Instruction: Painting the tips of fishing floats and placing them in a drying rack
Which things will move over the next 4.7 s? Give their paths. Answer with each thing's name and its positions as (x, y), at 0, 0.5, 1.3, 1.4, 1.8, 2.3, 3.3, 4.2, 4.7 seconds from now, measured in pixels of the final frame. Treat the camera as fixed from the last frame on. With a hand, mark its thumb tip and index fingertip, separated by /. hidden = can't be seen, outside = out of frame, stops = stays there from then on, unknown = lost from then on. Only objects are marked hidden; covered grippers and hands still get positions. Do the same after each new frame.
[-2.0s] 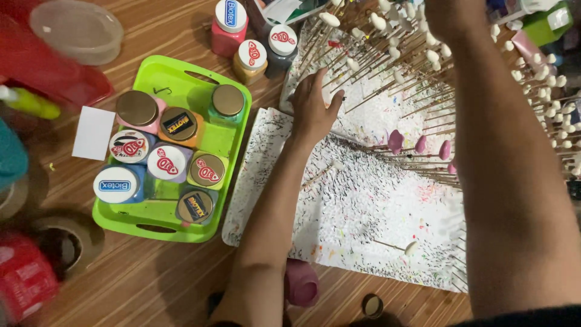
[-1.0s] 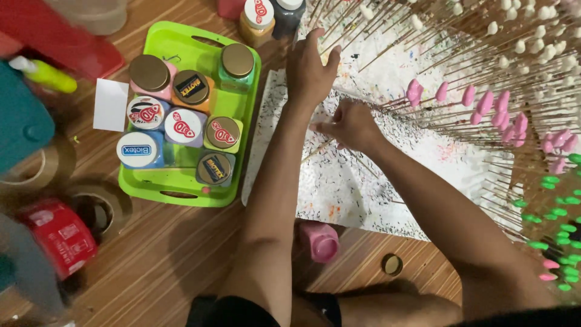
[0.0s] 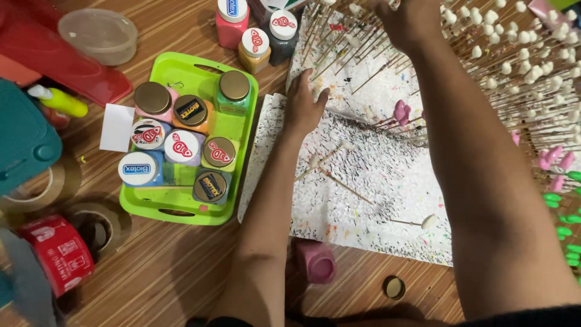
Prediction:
white-tipped fishing float: hidden hidden hidden hidden hidden (366, 111) (363, 174) stops
white-tipped fishing float: hidden hidden hidden hidden hidden hidden hidden (405, 44) (371, 164)
left hand: (326, 92)/(311, 69) (292, 66)/(290, 58) (317, 87)/(307, 69) (318, 88)/(308, 71) (315, 93)/(307, 75) (310, 90)/(308, 73) (311, 96)/(308, 78) stops

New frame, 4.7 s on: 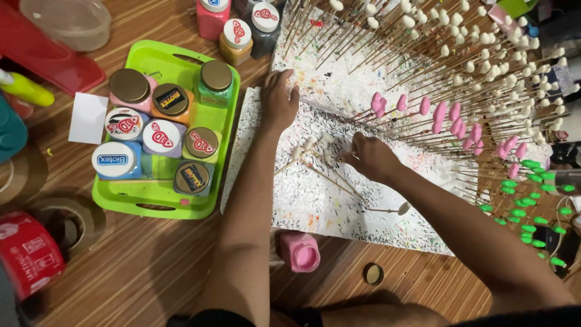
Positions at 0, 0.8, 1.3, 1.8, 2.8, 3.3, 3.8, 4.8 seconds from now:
white-tipped fishing float: hidden hidden hidden hidden hidden hidden (331, 37) (378, 168)
left hand: (297, 89)/(293, 72) (295, 92)/(292, 74) (291, 95)/(292, 78) (291, 94)/(292, 78) (293, 94)/(295, 82) (289, 90)/(285, 69) stops
right hand: (342, 159)/(357, 153) (414, 33)/(424, 16) (409, 21)/(416, 29) (405, 31)/(410, 25) (394, 1)/outside unknown

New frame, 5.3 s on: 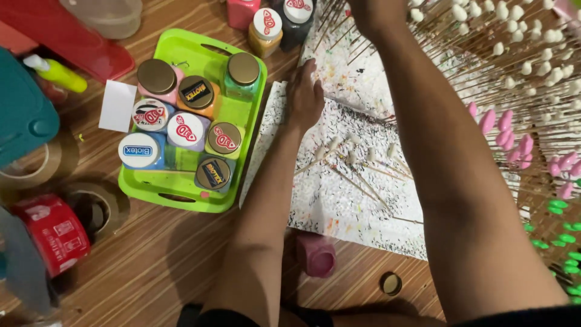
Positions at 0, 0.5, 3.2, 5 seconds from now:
white-tipped fishing float: hidden hidden (514, 42) (358, 188)

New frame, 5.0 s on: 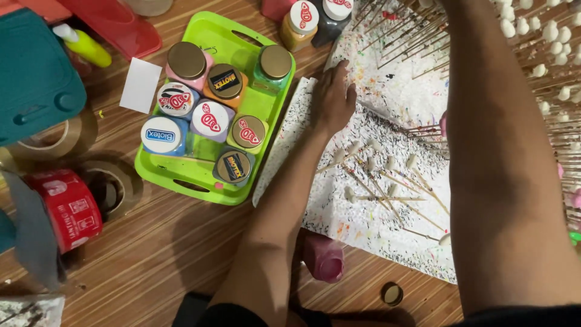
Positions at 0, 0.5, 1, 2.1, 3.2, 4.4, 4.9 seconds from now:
fishing float with thin wooden stem: hidden hidden hidden (495, 205) (493, 254) (394, 265) (371, 279)
left hand: (352, 88)/(347, 62) (350, 88)/(346, 61) (342, 87)/(338, 62) (429, 233)/(420, 226) (353, 182)/(348, 168) (363, 245)/(373, 224) (308, 248)/(312, 217)

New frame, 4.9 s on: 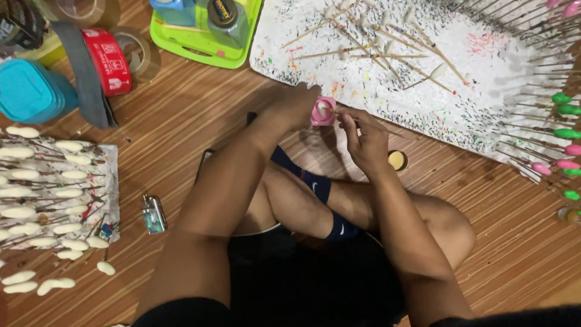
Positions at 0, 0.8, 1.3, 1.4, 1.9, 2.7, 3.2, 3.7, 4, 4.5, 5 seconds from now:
fishing float with thin wooden stem: (350, 117) (354, 120) (355, 120) (355, 120) (356, 118) (358, 128) (344, 122) (340, 116) (348, 117) (346, 115) (339, 118)
left hand: (309, 122)/(314, 94) (302, 112)/(315, 85) (304, 91)/(315, 73) (307, 90)/(319, 81) (336, 110)/(341, 108) (335, 112)/(334, 107) (333, 104)/(339, 98) (309, 126)/(328, 102) (306, 121)/(325, 103) (305, 121)/(325, 102) (306, 114)/(321, 88)
right hand: (344, 114)/(338, 112) (339, 115)/(336, 114) (339, 116)/(339, 112) (340, 116)/(339, 112) (360, 115)/(348, 115) (342, 141)/(346, 133) (343, 122)/(340, 105) (345, 124)/(338, 110) stops

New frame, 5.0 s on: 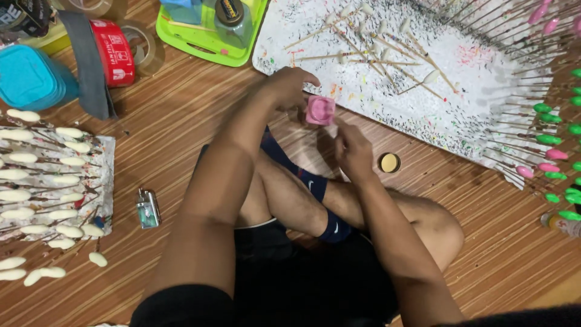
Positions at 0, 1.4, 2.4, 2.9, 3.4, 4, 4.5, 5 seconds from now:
left hand: (303, 120)/(318, 94) (299, 82)/(292, 79) (306, 126)/(312, 98) (305, 130)/(318, 108) (305, 131)/(318, 108) (307, 131)/(319, 107) stops

